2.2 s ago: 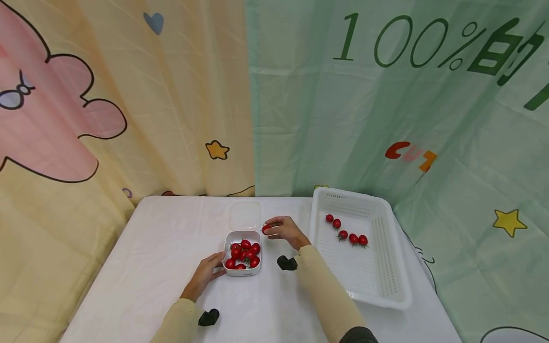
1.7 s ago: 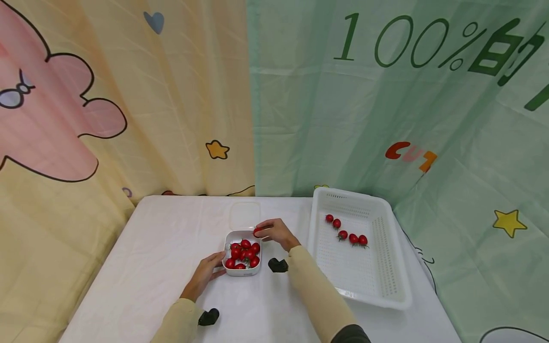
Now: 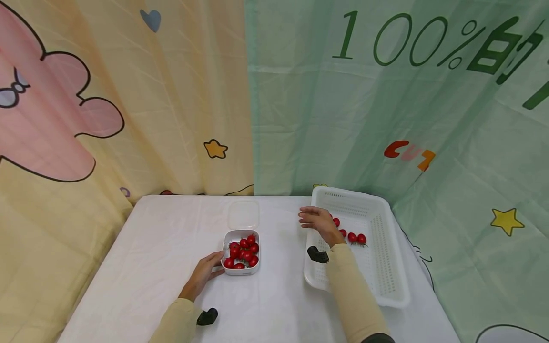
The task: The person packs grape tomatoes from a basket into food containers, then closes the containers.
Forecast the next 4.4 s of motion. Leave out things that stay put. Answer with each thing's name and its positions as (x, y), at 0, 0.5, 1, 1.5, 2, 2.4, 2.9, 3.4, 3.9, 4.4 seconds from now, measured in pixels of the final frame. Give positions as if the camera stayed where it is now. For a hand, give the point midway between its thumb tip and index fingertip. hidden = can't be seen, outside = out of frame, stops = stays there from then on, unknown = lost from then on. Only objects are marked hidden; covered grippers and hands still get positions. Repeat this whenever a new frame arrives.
red grape tomato: (343, 232) (343, 232) (343, 232) (343, 232) (334, 233) (325, 232) (321, 233) (320, 237) (319, 233) (319, 228)
right hand: (300, 213) (324, 215) (340, 220) (344, 225) (337, 230) (327, 231) (320, 231) (316, 234) (315, 231) (316, 225)

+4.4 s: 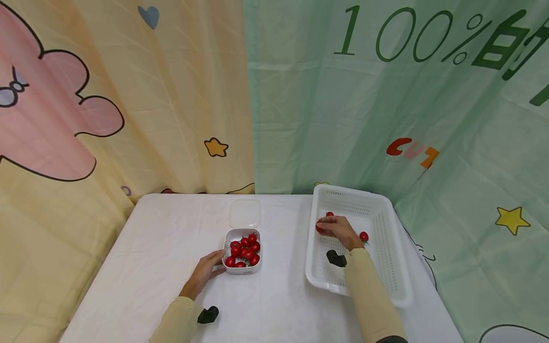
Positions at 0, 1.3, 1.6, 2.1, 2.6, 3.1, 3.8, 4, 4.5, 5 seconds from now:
red grape tomato: (320, 227) (284, 226) (269, 232) (254, 242) (241, 254) (232, 261) stops
right hand: (317, 224) (281, 223) (266, 230) (250, 242) (241, 248) (256, 237) (287, 221) (295, 218) (314, 216) (329, 217)

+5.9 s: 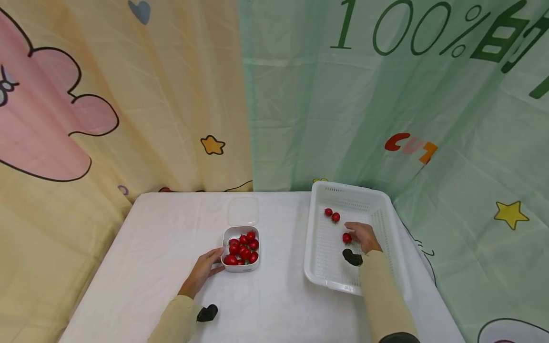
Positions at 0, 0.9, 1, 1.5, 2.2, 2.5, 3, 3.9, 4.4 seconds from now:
red grape tomato: (347, 238) (328, 238) (324, 236) (320, 234) (320, 230) (319, 226) (318, 220) (286, 214) (261, 221)
right hand: (346, 226) (327, 233) (324, 232) (319, 233) (316, 228) (316, 225) (315, 220) (281, 215) (255, 221)

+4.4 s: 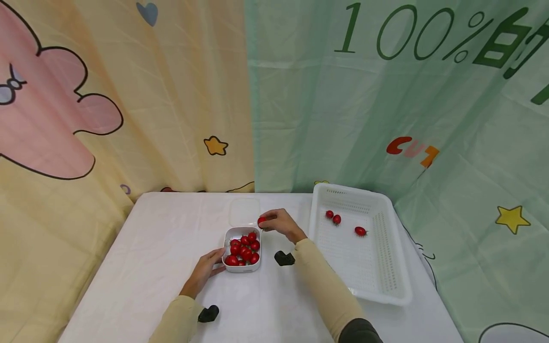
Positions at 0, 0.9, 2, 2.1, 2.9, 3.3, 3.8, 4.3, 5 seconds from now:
red grape tomato: (262, 222) (243, 230) (236, 234) stops
right hand: (257, 222) (239, 230) (288, 206) (293, 205) (326, 202) (333, 204) (327, 207) (319, 216) (318, 217)

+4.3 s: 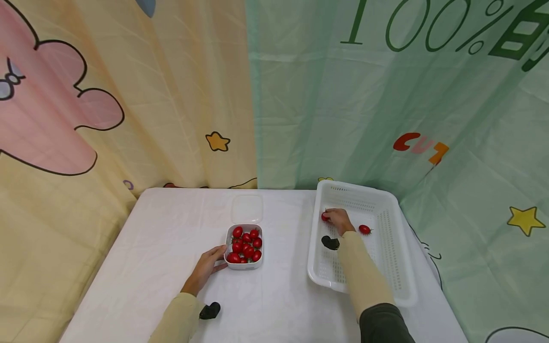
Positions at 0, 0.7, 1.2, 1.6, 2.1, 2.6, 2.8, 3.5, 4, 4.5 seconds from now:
red grape tomato: (325, 216) (324, 216) (324, 210) (322, 207) (313, 209) (290, 213) (280, 217) (258, 229) (254, 234) (253, 242)
right hand: (322, 214) (321, 215) (320, 211) (319, 208) (309, 209) (286, 214) (276, 217) (254, 231) (252, 233) (272, 219)

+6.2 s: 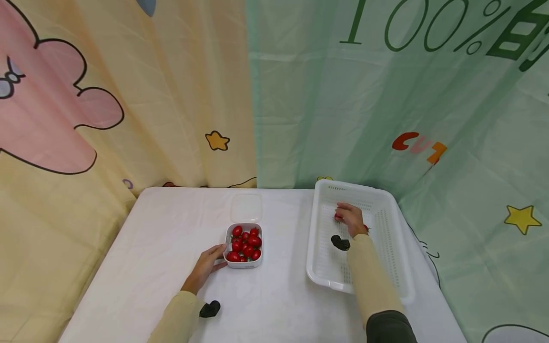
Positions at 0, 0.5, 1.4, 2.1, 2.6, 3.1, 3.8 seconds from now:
red grape tomato: (338, 216) (336, 216) (323, 218) (323, 218) (323, 212) (321, 209) (296, 213)
right hand: (337, 207) (337, 214) (322, 218) (321, 216) (322, 211) (319, 207) (293, 212)

